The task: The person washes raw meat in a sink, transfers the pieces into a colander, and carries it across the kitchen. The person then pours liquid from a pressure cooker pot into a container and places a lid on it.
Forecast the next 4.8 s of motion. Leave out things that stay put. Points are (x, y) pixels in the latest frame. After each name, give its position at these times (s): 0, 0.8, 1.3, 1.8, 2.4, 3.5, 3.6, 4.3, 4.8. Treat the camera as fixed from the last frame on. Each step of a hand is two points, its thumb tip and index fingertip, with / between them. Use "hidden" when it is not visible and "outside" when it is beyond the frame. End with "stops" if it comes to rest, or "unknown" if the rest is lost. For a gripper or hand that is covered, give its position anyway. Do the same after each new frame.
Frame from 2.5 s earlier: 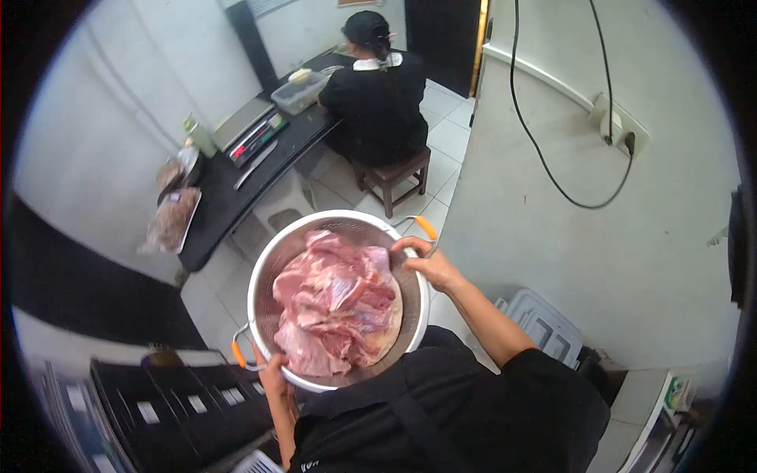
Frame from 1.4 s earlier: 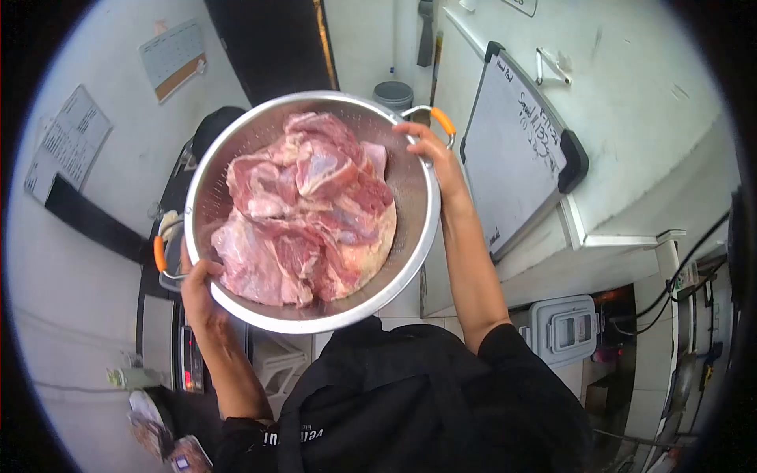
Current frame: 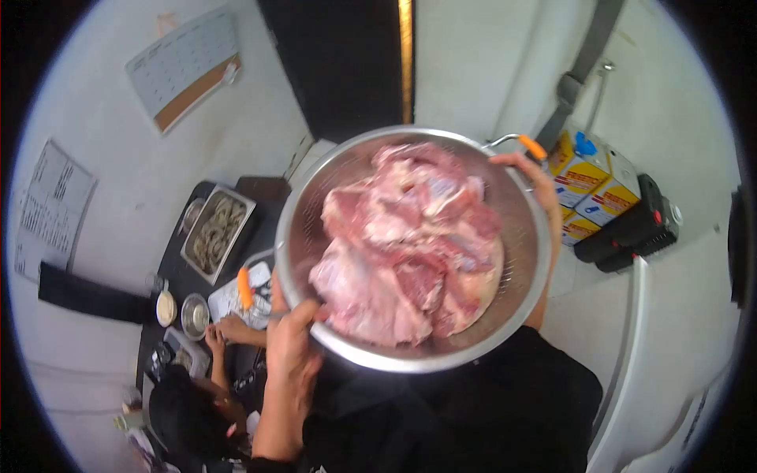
steel colander of raw meat with orange handles: (414, 248) (509, 374) (499, 295) (504, 306) (509, 310) (513, 313) (513, 315) (515, 319) (513, 307)
left hand: (322, 313)/(299, 256) (394, 358)/(424, 293) (410, 239)/(444, 201) (440, 238)/(468, 218) (438, 241)/(468, 225) (441, 241)/(470, 219) (443, 243)/(471, 221) (445, 237)/(474, 219) (476, 226)/(504, 212)
right hand: (520, 157)/(496, 161) (624, 384)/(600, 372) (573, 368)/(586, 346) (529, 387)/(540, 372) (539, 393)/(542, 380) (540, 396)/(538, 388) (540, 396)/(538, 389) (539, 405)/(540, 393) (509, 385)/(509, 378)

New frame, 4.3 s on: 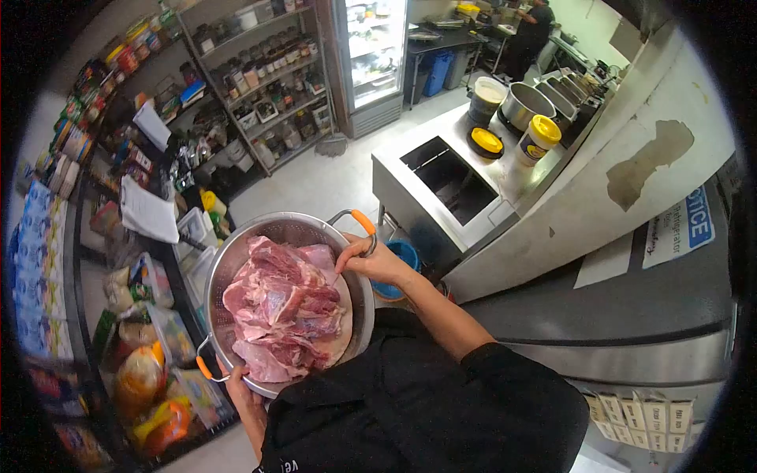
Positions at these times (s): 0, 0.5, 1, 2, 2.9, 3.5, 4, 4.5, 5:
steel colander of raw meat with orange handles: (290, 305) (283, 296) (286, 242) (413, 102) (477, 54) (463, 40) (449, 39) stops
left hand: (246, 372)/(225, 348) (230, 345)/(212, 319) (232, 279)/(225, 254) (373, 81)/(379, 73) (461, 32)/(462, 29) (449, 27)/(447, 24) (438, 30)/(433, 27) (440, 29)/(434, 30) (447, 23)/(441, 15)
right hand: (347, 268)/(338, 272) (342, 292)/(337, 294) (337, 234)/(331, 235) (455, 113)/(451, 109) (508, 64)/(506, 63) (489, 43)/(486, 41) (473, 37)/(470, 36) (480, 38)/(480, 39) (524, 67)/(521, 71)

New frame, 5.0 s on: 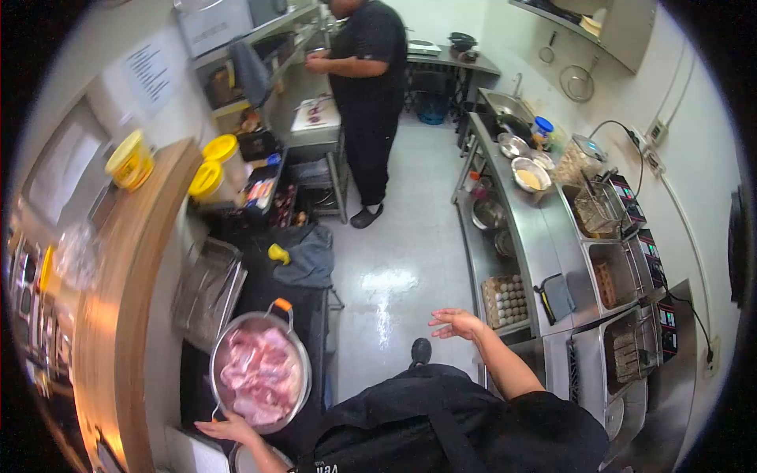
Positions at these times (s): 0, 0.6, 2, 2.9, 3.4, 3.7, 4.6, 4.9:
gray soup pot with glass lid: (385, 34) (385, 34) (385, 34) (385, 34) (385, 34) (385, 34) (383, 32) (366, 31)
steel ladle: hidden hidden hidden (405, 15) (398, 21) (396, 18) (398, 13) (381, 8)
left hand: (221, 409)/(197, 420) (353, 198)/(336, 178) (436, 33)/(432, 31) (383, 66)/(377, 68) (366, 42)/(359, 42) (378, 29)/(370, 30) (368, 29)/(362, 31) (351, 31)/(343, 35)
right hand: (437, 314)/(433, 314) (473, 185)/(466, 189) (437, 53)/(434, 58) (413, 25)/(412, 27) (404, 26)/(410, 30) (403, 26)/(405, 28) (401, 24)/(404, 24) (385, 21)/(387, 20)

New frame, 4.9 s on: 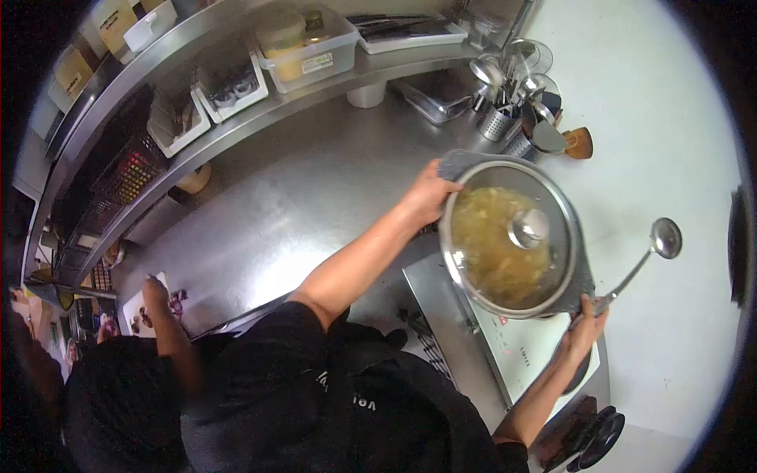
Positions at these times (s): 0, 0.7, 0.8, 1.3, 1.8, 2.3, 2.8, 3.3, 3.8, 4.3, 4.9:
gray soup pot with glass lid: (511, 238) (306, 166) (299, 160) (293, 149) (297, 138) (299, 135) (304, 130) stops
steel ladle: (643, 260) (417, 131) (404, 118) hidden hidden hidden hidden hidden hidden hidden hidden
left hand: (460, 185)/(442, 161) (251, 154)/(247, 148) (244, 150)/(243, 145) (224, 140)/(232, 136) (234, 126)/(239, 122) (240, 124)/(245, 121) (251, 134)/(244, 137) (406, 263)/(397, 242) (463, 303)/(448, 281) (460, 307)/(450, 283) (392, 304)/(382, 279)
right hand: (586, 296)/(596, 296) (380, 167)/(391, 166) (371, 152)/(382, 150) (334, 135)/(343, 136) (308, 130)/(321, 130) (304, 132)/(321, 129) (414, 241)/(418, 232) outside outside/(573, 470) (561, 455)/(570, 451) (508, 365)/(514, 351)

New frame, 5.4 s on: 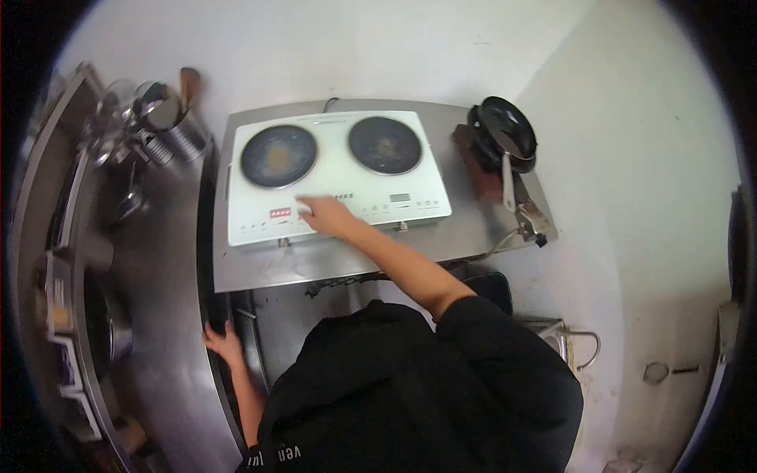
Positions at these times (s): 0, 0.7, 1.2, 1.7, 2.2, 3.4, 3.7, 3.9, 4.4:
black frying pan with gray handle: (507, 128) (507, 128) (510, 129) (512, 107) (435, 112) (388, 139) (388, 139) (388, 139) hidden
left hand: (227, 323)/(205, 322) (458, 201)/(453, 190) (524, 178)/(517, 184) (525, 167)/(516, 170) (462, 176)/(452, 181) (453, 208)/(453, 215) (405, 305)/(401, 304) (374, 377)/(365, 376) outside
right hand: (309, 206)/(307, 199) (560, 216)/(561, 220) (550, 237)/(534, 246) (547, 238)/(540, 247) (546, 236)/(540, 243) (501, 244)/(490, 254) (446, 267)/(440, 268) (407, 302)/(403, 297) (339, 384)/(328, 384)

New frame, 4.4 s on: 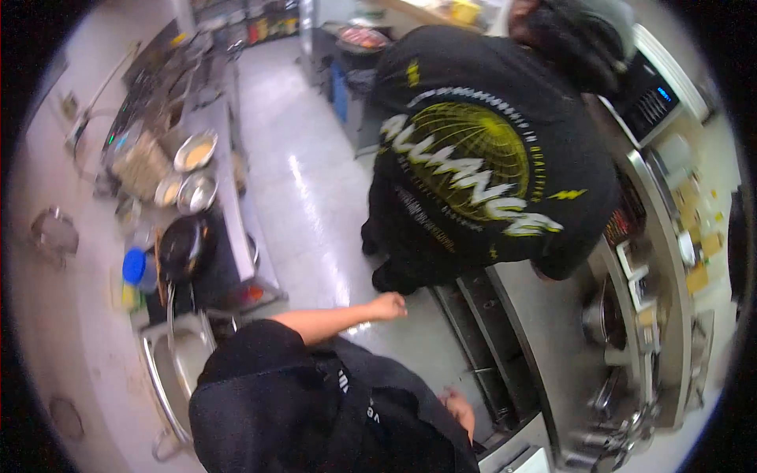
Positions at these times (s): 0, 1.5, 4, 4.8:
left hand: (405, 315)/(401, 306) (207, 196)/(199, 196) unknown
right hand: (439, 396)/(442, 387) (328, 165)/(332, 168) unknown

